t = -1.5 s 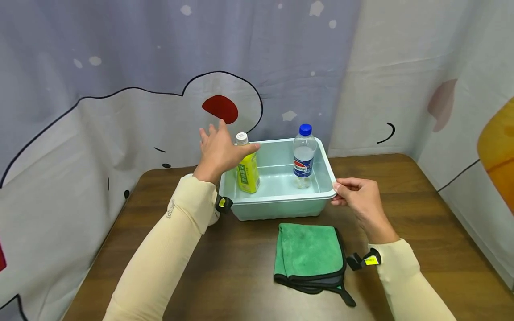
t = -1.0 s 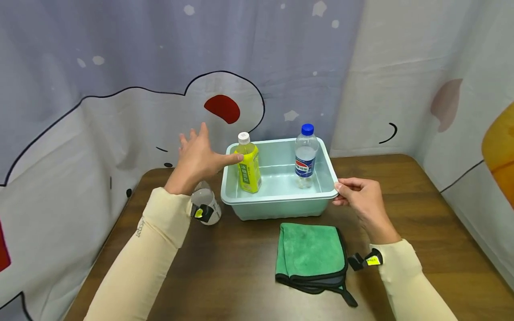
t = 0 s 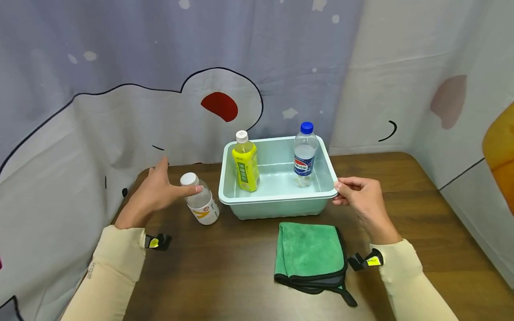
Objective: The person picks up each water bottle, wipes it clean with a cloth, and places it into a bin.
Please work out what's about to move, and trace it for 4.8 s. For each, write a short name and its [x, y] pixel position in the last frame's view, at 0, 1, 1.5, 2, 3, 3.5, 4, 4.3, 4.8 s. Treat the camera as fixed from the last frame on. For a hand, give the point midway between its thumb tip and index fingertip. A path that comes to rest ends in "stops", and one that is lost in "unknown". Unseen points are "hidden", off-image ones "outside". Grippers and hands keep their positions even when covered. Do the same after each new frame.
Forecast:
clear bottle with white cap and white-orange label: [201, 201] [201, 200] [202, 203] [204, 209] [223, 225] [234, 228] [246, 231] [253, 231] [256, 232]
left hand: [181, 170] [201, 193] [201, 198] [203, 204] [221, 218] [234, 224] [248, 226] [256, 228] [258, 230]
right hand: [332, 182] [332, 181] [332, 181] [332, 181] [332, 182] [332, 181] [331, 182] [332, 182] [335, 195]

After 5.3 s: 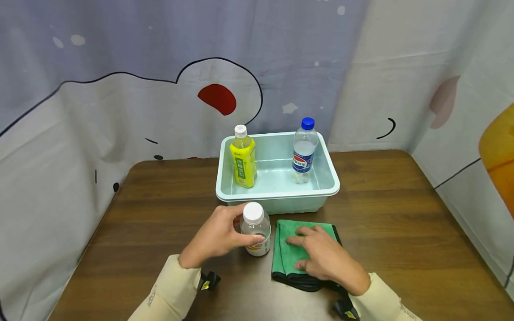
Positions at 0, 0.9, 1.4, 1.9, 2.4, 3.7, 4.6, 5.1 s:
green cloth with black trim: [306, 252] [278, 235] [278, 248] [285, 260] [285, 238] [290, 250] [286, 255] [289, 240]
left hand: [260, 228] [258, 224] [260, 226] [259, 226] [261, 220] [262, 215] stops
right hand: [288, 246] [279, 222] [281, 234] [286, 245] [290, 224] [291, 234] [288, 241] [289, 228]

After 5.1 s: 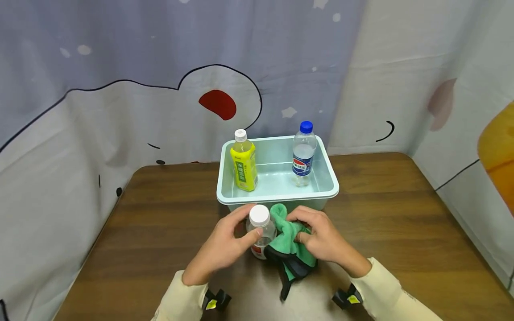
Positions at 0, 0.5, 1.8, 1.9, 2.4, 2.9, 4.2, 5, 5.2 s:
clear bottle with white cap and white-orange label: [260, 233] [259, 234] [261, 238] [261, 238] [261, 239] [260, 241] [260, 232] [265, 212] [266, 206]
green cloth with black trim: [289, 242] [283, 229] [303, 253] stops
left hand: [261, 218] [262, 220] [264, 225] [264, 226] [264, 229] [263, 230] [264, 221] [266, 200] [267, 195]
right hand: [289, 230] [277, 214] [283, 257] [283, 257] [293, 240] [310, 214] [328, 176] stops

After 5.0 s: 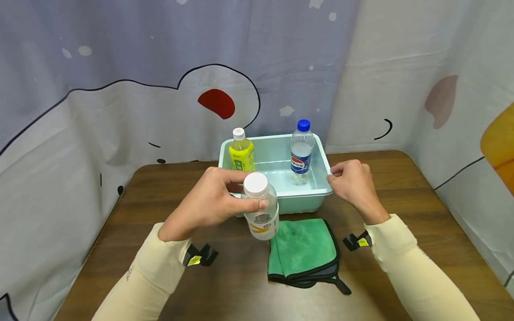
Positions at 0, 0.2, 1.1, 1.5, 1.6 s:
clear bottle with white cap and white-orange label: [261, 209] [263, 203] [268, 179] [272, 172] [272, 169]
left hand: [262, 197] [263, 192] [271, 166] [274, 159] [275, 156]

